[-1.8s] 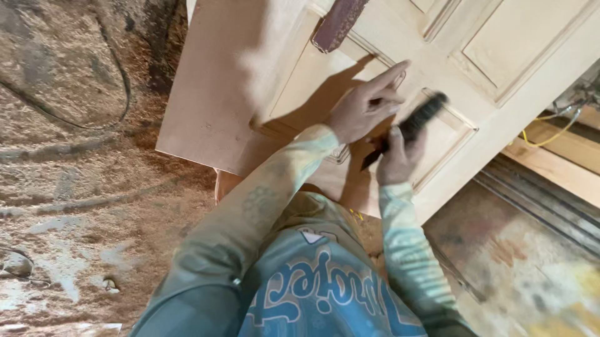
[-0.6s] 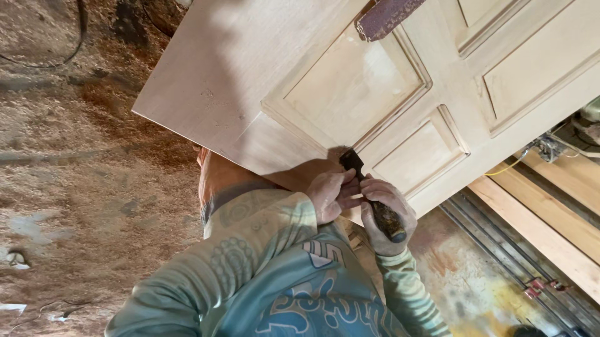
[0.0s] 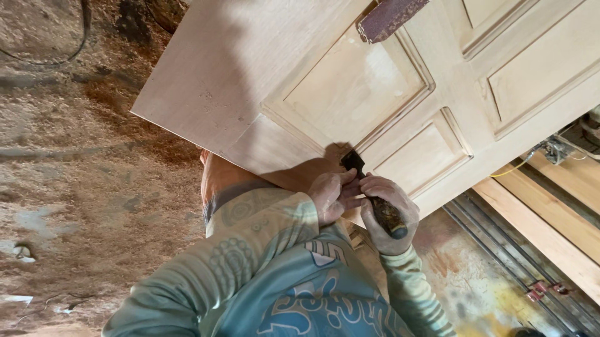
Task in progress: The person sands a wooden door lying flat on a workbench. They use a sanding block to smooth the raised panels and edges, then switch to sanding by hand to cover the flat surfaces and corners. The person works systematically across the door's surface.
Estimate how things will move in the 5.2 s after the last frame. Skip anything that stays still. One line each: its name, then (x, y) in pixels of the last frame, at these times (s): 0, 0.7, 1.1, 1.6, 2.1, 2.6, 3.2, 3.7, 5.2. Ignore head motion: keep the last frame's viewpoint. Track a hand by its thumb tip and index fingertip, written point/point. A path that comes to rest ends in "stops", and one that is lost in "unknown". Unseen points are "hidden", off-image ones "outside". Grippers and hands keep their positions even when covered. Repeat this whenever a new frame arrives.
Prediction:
wide chisel with a dark handle: (375, 197) (382, 198) (382, 197) (369, 201) (394, 188) (437, 151) (430, 133) (427, 151) (427, 151)
folded maroon sandpaper: (390, 17) (390, 17) (390, 17) (390, 17) (390, 17) (390, 17) (390, 17) (400, 5) (361, 134)
left hand: (351, 170)/(360, 177) (356, 172)/(362, 173) (355, 172)/(361, 176) (348, 170)/(353, 175) (364, 170)/(368, 172) (336, 174)/(353, 154) (343, 177)/(347, 171) (301, 100)/(301, 78) outside
right hand: (364, 199)/(368, 193) (376, 199)/(379, 198) (376, 201)/(379, 196) (367, 196)/(370, 194) (411, 202)/(420, 196) (438, 150)/(454, 147) (443, 126)/(455, 127) (375, 15)/(383, 35) (352, 149)/(354, 158)

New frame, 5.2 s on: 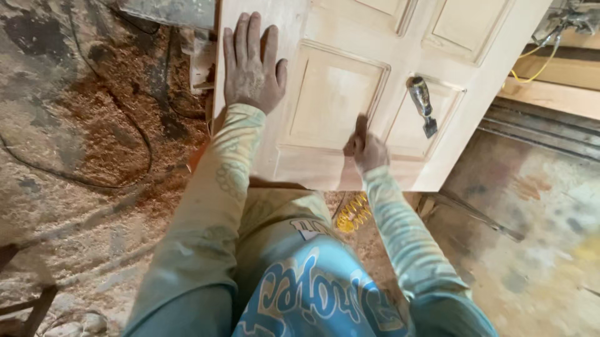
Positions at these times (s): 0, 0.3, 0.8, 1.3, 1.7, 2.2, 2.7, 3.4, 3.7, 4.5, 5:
folded maroon sandpaper: (361, 129) (360, 140) (359, 133) (335, 153) (335, 154) (309, 158) (331, 158) (300, 79) (291, 109) (353, 17) (337, 18)
left hand: (286, 64)/(273, 30) (287, 68)/(273, 34) (288, 64)/(274, 30) (287, 69)/(275, 35) (287, 66)/(278, 34) (285, 64)/(277, 34) (286, 65)/(279, 33) (272, 61)/(276, 39) (272, 61)/(275, 43) outside outside
right hand: (361, 143)/(366, 148) (359, 145)/(365, 149) (360, 146)/(364, 146) (347, 160)/(345, 152) (315, 160)/(322, 146) (309, 168)/(303, 155) (323, 162)/(313, 154) (286, 110)/(295, 87) (279, 112)/(289, 94) (335, 31)/(339, 11) (337, 30)/(339, 14)

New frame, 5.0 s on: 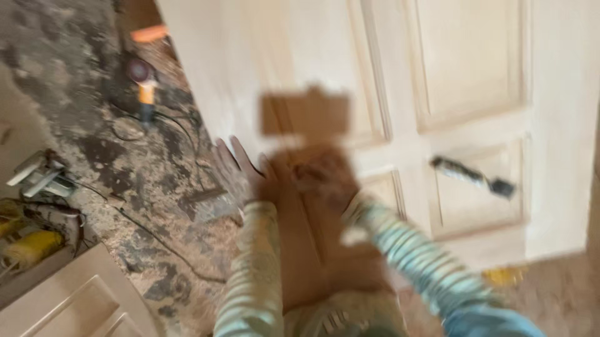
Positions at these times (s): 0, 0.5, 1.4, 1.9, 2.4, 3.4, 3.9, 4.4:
folded maroon sandpaper: (307, 172) (346, 155) (328, 185) (318, 201) (331, 199) (334, 148) (364, 140) (386, 136)
left hand: (260, 154)/(230, 137) (260, 156)/(232, 137) (260, 164)/(233, 141) (269, 166)/(241, 139) (242, 166)/(239, 121) (353, 8)/outside (350, 12)/outside (354, 10)/outside
right hand: (317, 173)/(309, 166) (337, 165)/(331, 154) (311, 207)/(330, 197) (314, 201)/(333, 190) (322, 201)/(342, 193) (336, 143)/(335, 153) (368, 136)/(367, 144) (374, 137)/(376, 147)

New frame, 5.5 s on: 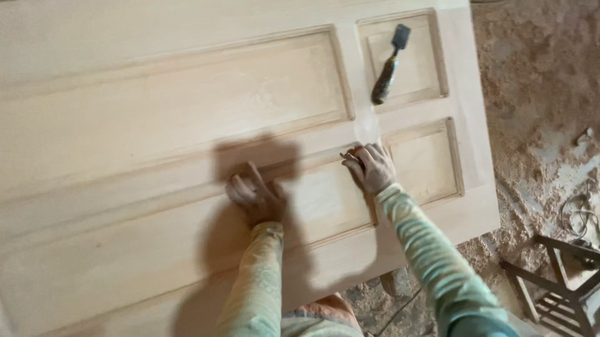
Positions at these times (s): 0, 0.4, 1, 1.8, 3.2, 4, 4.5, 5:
folded maroon sandpaper: (351, 156) (336, 150) (270, 169) (338, 124) (309, 159) (223, 178) (228, 176) (208, 181)
left hand: (274, 180)/(250, 165) (271, 182)/(246, 167) (187, 213)/(148, 218) (186, 213)/(147, 218) (189, 215)/(150, 218) (188, 214)/(148, 219) (187, 215)/(147, 220) (183, 218)/(145, 220)
right hand: (348, 159)/(356, 152) (332, 156)/(332, 146) (277, 168)/(278, 156) (336, 132)/(338, 124) (300, 163)/(302, 157) (229, 180)/(227, 174) (231, 179)/(225, 173) (213, 180)/(204, 175)

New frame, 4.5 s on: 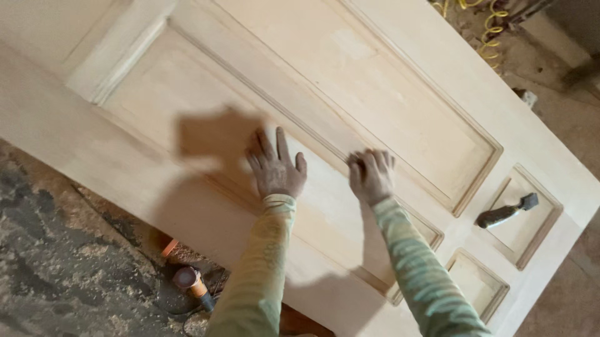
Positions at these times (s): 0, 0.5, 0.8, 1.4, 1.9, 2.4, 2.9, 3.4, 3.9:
folded maroon sandpaper: (355, 160) (341, 148) (332, 149) (288, 112) (218, 63) (190, 35) (280, 107) (242, 84) (217, 65)
left hand: (301, 153)/(277, 127) (296, 152)/(274, 125) (267, 150)/(246, 119) (118, 71)/(60, 36) (115, 70)/(62, 37) (118, 72)/(70, 39) stops
right hand: (354, 163)/(358, 155) (343, 151)/(347, 142) (335, 146)/(338, 137) (292, 114)/(292, 100) (217, 61)/(218, 44) (195, 43)/(197, 26) (289, 111)/(285, 98) (242, 85)/(245, 70) (211, 66)/(215, 59)

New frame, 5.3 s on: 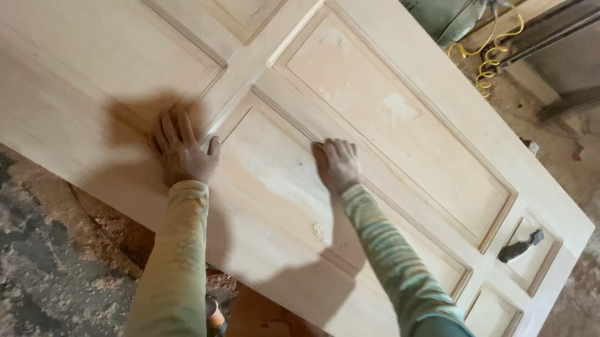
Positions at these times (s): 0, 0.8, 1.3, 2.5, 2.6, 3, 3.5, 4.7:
folded maroon sandpaper: (319, 147) (330, 156) (285, 116) (301, 120) (291, 107) (235, 92) (235, 66) (197, 147)
left hand: (215, 139)/(179, 110) (215, 138)/(178, 111) (217, 136)/(181, 104) (210, 135)/(176, 104) (210, 135)/(174, 103) (196, 131)/(171, 97) (197, 51)/(184, 4) (198, 57)/(186, 4)
right hand: (319, 153)/(326, 150) (326, 159)/(330, 155) (291, 127)/(294, 123) (295, 121)/(298, 115) (290, 110)/(294, 104) (233, 91)/(240, 84) (216, 76)/(223, 74) (196, 154)/(206, 146)

